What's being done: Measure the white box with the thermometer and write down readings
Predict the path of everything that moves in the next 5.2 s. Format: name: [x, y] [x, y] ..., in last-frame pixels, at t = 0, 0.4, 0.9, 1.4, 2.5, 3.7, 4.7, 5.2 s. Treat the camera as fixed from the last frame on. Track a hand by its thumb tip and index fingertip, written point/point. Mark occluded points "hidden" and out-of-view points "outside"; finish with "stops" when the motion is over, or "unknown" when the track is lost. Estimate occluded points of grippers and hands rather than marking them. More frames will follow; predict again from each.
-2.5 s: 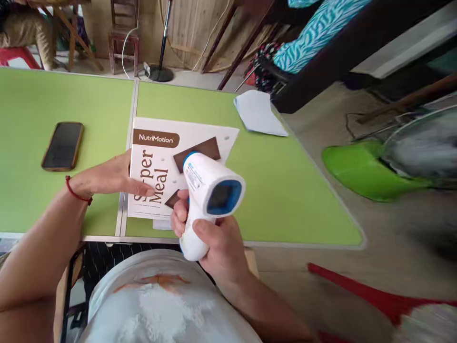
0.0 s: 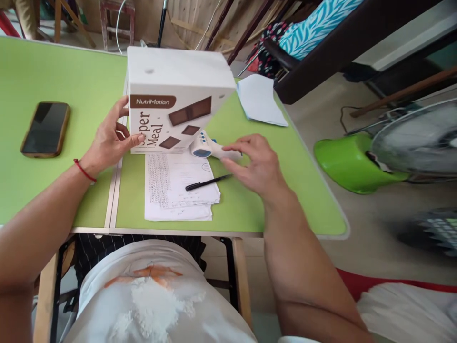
black pen: [207, 182] [242, 157] [228, 200] [221, 203] [221, 203] [223, 203] [225, 204] [209, 186]
left hand: [150, 139]/[145, 121] [150, 182]/[137, 179] [155, 194]/[163, 198] [153, 196]/[162, 199] [151, 197]/[162, 196] [150, 196]/[161, 195] [151, 197]/[162, 195] [143, 124]/[133, 138]
right hand: [218, 161]/[216, 155] [228, 177]/[232, 179] [181, 192]/[186, 194] [177, 194]/[184, 199] [180, 194]/[184, 199] [182, 193]/[186, 198] [183, 194]/[189, 198] [227, 180]/[220, 180]

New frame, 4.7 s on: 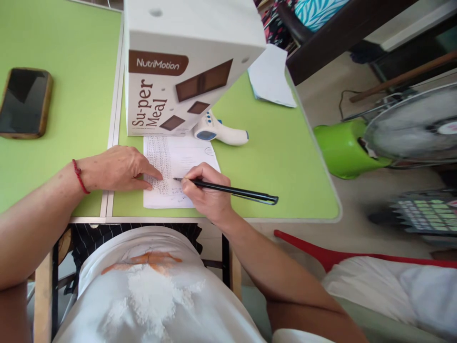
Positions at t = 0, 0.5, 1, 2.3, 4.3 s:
white NutriMotion Super Meal box: [184, 71] [184, 71] [176, 69] [171, 121] hidden
white and blue infrared thermometer: [218, 131] [218, 131] [210, 128] [213, 156] [210, 131]
black pen: [227, 190] [208, 172] [201, 169] stops
left hand: [148, 184]/[159, 182] [140, 95]/[127, 116] [153, 120]/[141, 79] [145, 159]/[144, 125] unknown
right hand: [183, 180]/[189, 185] [228, 165]/[221, 165] [213, 144]/[212, 121] [178, 182]/[182, 178] [208, 141]/[217, 130]

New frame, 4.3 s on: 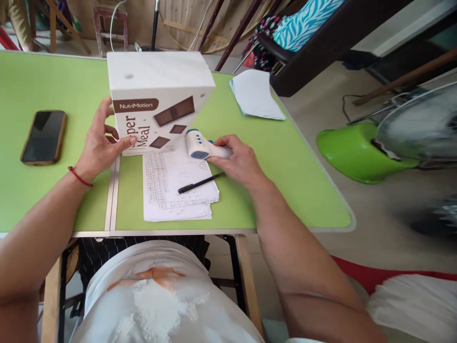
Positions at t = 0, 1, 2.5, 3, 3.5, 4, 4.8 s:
black pen: [201, 182] [236, 193] [215, 202] [215, 202] [214, 203] [212, 203] [202, 206]
right hand: [204, 157]/[211, 146] [187, 195]/[186, 193] [178, 197]/[185, 202] [179, 196]/[185, 201] [181, 196]/[187, 201] [181, 195]/[188, 201] [208, 182]/[201, 183]

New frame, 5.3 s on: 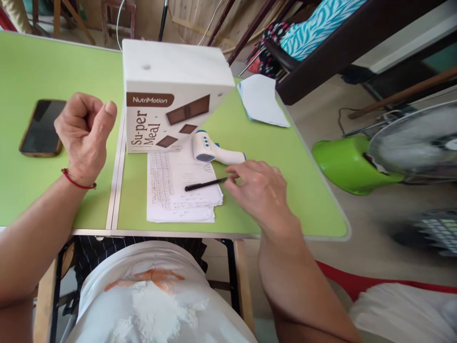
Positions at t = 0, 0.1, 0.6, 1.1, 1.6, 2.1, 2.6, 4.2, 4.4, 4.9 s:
white NutriMotion Super Meal box: [171, 100] [171, 100] [168, 101] [164, 131] [169, 155] [167, 155] [169, 155] [159, 101] [154, 86] [168, 95]
white and blue infrared thermometer: [214, 152] [214, 152] [208, 148] hidden [210, 203] [202, 200] [201, 199] [295, 137] [222, 144] [213, 149]
left hand: [119, 106]/[103, 120] [125, 113]/[98, 104] [151, 137]/[136, 100] [150, 161]/[149, 122] [150, 183]/[164, 142] [149, 181]/[163, 142] [150, 183]/[165, 144] [138, 149]/[135, 104] [142, 141]/[131, 107] [143, 133]/[124, 103]
right hand: [232, 177]/[223, 175] [231, 168]/[224, 160] [209, 163]/[209, 145] [272, 187]/[255, 161] [190, 223]/[182, 210] [181, 221]/[176, 208] [182, 221]/[177, 213] [240, 173]/[243, 153] [214, 155]/[226, 139] [216, 160]/[218, 156]

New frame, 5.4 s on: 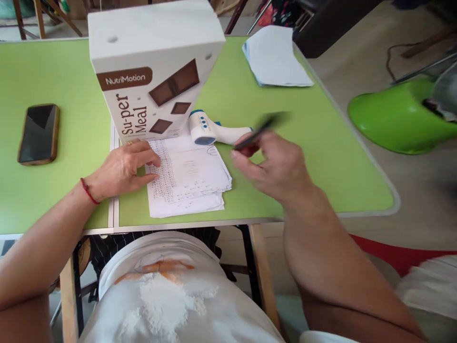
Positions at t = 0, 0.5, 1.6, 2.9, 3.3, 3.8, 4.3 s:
black pen: [258, 131] [240, 189] [232, 195] [233, 197] [233, 195] [234, 195] [206, 191]
left hand: [157, 174]/[156, 170] [161, 190]/[168, 185] [157, 191]/[166, 189] stops
right hand: [225, 154]/[230, 157] [189, 189]/[194, 193] [185, 192]/[191, 198] [188, 191]/[194, 197] [188, 190]/[194, 196] [188, 190]/[195, 196] [222, 167]/[209, 167]

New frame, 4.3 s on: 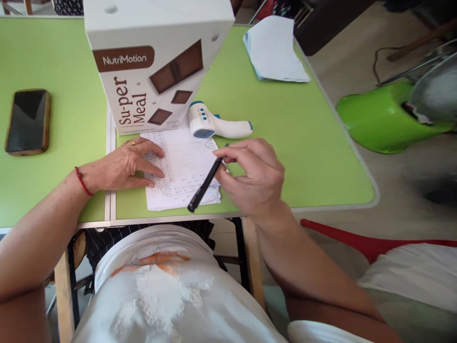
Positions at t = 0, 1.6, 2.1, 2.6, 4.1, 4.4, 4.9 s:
white NutriMotion Super Meal box: [154, 67] [150, 72] [144, 136] [151, 136] [147, 137] [122, 76] [138, 64]
white and blue infrared thermometer: [215, 125] [260, 88] [208, 199] [186, 177] [182, 176] [307, 117] [208, 121]
black pen: [206, 183] [234, 151] stops
left hand: [154, 183]/[163, 181] [129, 121]/[110, 66] [128, 160]/[140, 128] [129, 169]/[142, 115] [128, 169]/[144, 118] [110, 132]/[105, 87] [129, 111]/[112, 79]
right hand: [221, 159]/[209, 159] [223, 130]/[240, 103] [181, 257]/[178, 229] [157, 208]/[165, 200] [159, 201]/[160, 189] [240, 158]/[241, 148] [209, 134]/[215, 119]

